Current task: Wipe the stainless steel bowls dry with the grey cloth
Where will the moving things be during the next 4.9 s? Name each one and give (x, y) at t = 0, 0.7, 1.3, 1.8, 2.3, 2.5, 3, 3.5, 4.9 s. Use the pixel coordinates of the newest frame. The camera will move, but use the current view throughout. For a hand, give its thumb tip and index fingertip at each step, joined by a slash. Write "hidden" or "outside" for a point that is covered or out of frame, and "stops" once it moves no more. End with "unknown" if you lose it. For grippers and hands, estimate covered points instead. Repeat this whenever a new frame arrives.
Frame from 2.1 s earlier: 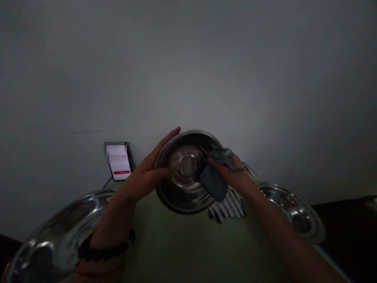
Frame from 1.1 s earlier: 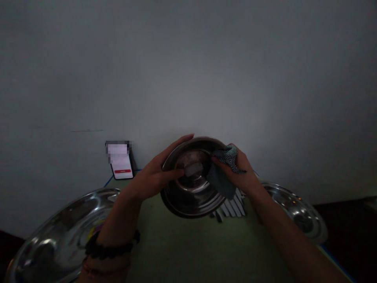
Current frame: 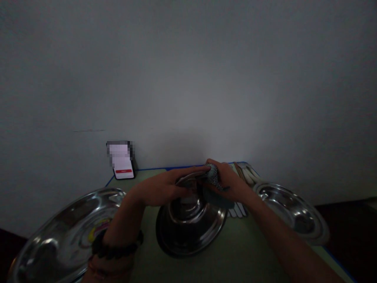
small stainless steel bowl: (191, 212) (195, 168) (193, 174) (186, 199) (191, 166) (187, 188) (192, 161) (196, 180) (196, 198)
grey cloth: (214, 186) (220, 172) (221, 171) (216, 184) (214, 174) (217, 181) (215, 174) (225, 172) (223, 178)
left hand: (195, 196)/(211, 169) (185, 168)/(180, 127) (186, 165)/(184, 133) (177, 185)/(193, 154) (182, 164)/(174, 128) (179, 181)/(186, 144) (185, 161)/(172, 119) (192, 169)/(194, 138) (195, 183)/(205, 153)
right hand: (206, 183)/(208, 176) (216, 153)/(217, 155) (212, 157)/(217, 158) (205, 170)/(212, 170) (213, 155)/(210, 158) (205, 164)/(209, 165) (212, 155)/(212, 155) (213, 158)/(218, 155) (208, 167)/(215, 164)

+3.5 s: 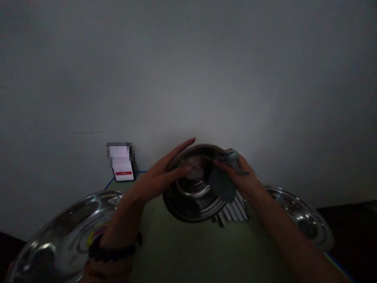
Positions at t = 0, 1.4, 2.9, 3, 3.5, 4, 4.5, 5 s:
small stainless steel bowl: (197, 182) (197, 201) (196, 208) (196, 208) (195, 180) (193, 190) (197, 168) (194, 192)
grey cloth: (226, 175) (224, 181) (223, 185) (223, 185) (224, 176) (223, 183) (221, 175) (225, 185)
left hand: (193, 171)/(195, 140) (196, 186)/(206, 156) (193, 196)/(210, 162) (193, 196)/(211, 163) (190, 170)/(191, 135) (188, 179)/(196, 143) (186, 162)/(185, 131) (185, 162)/(198, 146)
right hand: (214, 160)/(218, 158) (209, 170)/(216, 167) (207, 174)/(215, 172) (207, 175)/(214, 172) (213, 160)/(222, 162) (211, 167)/(219, 166) (216, 156)/(219, 158) (212, 168)/(216, 167)

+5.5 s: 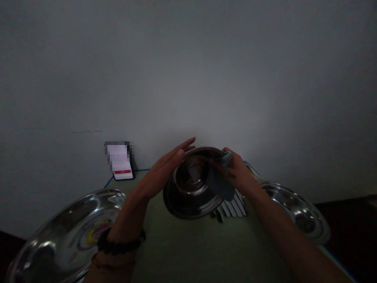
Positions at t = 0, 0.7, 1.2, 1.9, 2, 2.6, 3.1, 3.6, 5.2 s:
small stainless steel bowl: (196, 182) (191, 207) (192, 176) (192, 174) (189, 172) (183, 171) (203, 172) (202, 169) (206, 165)
grey cloth: (222, 175) (217, 187) (208, 159) (220, 152) (223, 155) (223, 154) (205, 160) (194, 174) (210, 157)
left hand: (182, 152)/(194, 139) (195, 181)/(207, 163) (178, 148)/(183, 137) (183, 146)/(191, 144) (182, 147)/(188, 142) (176, 146)/(182, 141) (187, 148)/(197, 141) (182, 142)/(197, 139) (193, 145)/(200, 131)
right hand: (209, 162)/(217, 162) (202, 175)/(210, 171) (211, 160)/(210, 148) (227, 145)/(224, 144) (228, 147)/(224, 144) (232, 149)/(221, 143) (194, 172)/(189, 154) (204, 163)/(182, 154) (203, 170)/(204, 148)

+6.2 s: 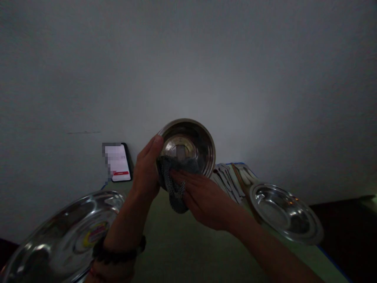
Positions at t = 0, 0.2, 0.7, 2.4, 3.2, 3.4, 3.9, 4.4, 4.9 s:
small stainless steel bowl: (186, 155) (182, 153) (197, 174) (199, 155) (202, 164) (200, 165) (203, 189) (199, 190) (199, 165)
grey cloth: (176, 180) (197, 163) (214, 152) (224, 162) (226, 162) (226, 162) (224, 162) (221, 165) (225, 162)
right hand: (179, 193)/(169, 174) (194, 178)/(189, 163) (213, 161)/(219, 140) (224, 147)/(220, 154) (226, 147)/(224, 153) (225, 147)/(224, 153) (220, 152)/(221, 158) (217, 155)/(216, 161) (225, 146)/(224, 151)

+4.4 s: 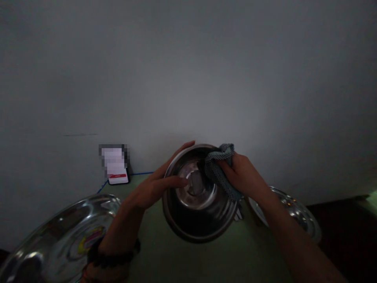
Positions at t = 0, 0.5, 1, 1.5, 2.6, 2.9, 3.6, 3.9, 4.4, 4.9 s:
small stainless steel bowl: (200, 193) (200, 167) (202, 196) (198, 172) (202, 205) (200, 174) (205, 190) (203, 179) (191, 166) (205, 169)
grey cloth: (221, 167) (225, 164) (221, 169) (224, 164) (214, 168) (224, 165) (215, 153) (224, 146) (213, 161) (198, 177)
left hand: (189, 182)/(193, 143) (192, 174)/(176, 131) (190, 187)/(194, 146) (190, 180)/(182, 134) (189, 171)/(199, 152) (188, 171)/(180, 133) (192, 164)/(198, 145) (186, 156)/(188, 137) (182, 151)/(179, 134) (186, 154)/(189, 137)
right hand: (217, 158)/(216, 163) (225, 149)/(224, 153) (216, 160)/(217, 163) (223, 151)/(222, 155) (211, 162)/(212, 165) (223, 150)/(222, 151) (213, 156)/(218, 146) (229, 148)/(224, 145) (216, 153)/(211, 155) (191, 188)/(173, 186)

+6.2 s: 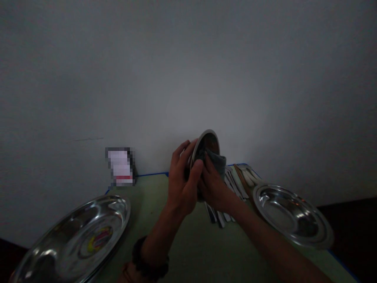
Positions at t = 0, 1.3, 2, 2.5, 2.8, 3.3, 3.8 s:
small stainless steel bowl: (204, 164) (180, 155) (210, 177) (183, 160) (185, 159) (196, 172) (186, 175)
grey cloth: (213, 163) (189, 173) (198, 155) (176, 179) (198, 168) (221, 141) (186, 162)
left hand: (198, 162)/(196, 142) (165, 148)/(166, 133) (183, 152)/(198, 151) (154, 140)/(165, 135) (159, 142)/(169, 144) (171, 149)/(174, 170) (173, 147)/(175, 166)
right hand: (196, 175)/(195, 154) (186, 183)/(181, 174) (190, 180)/(194, 148) (180, 200)/(170, 184) (206, 174)/(200, 175) (222, 146)/(215, 150) (192, 182)/(191, 157)

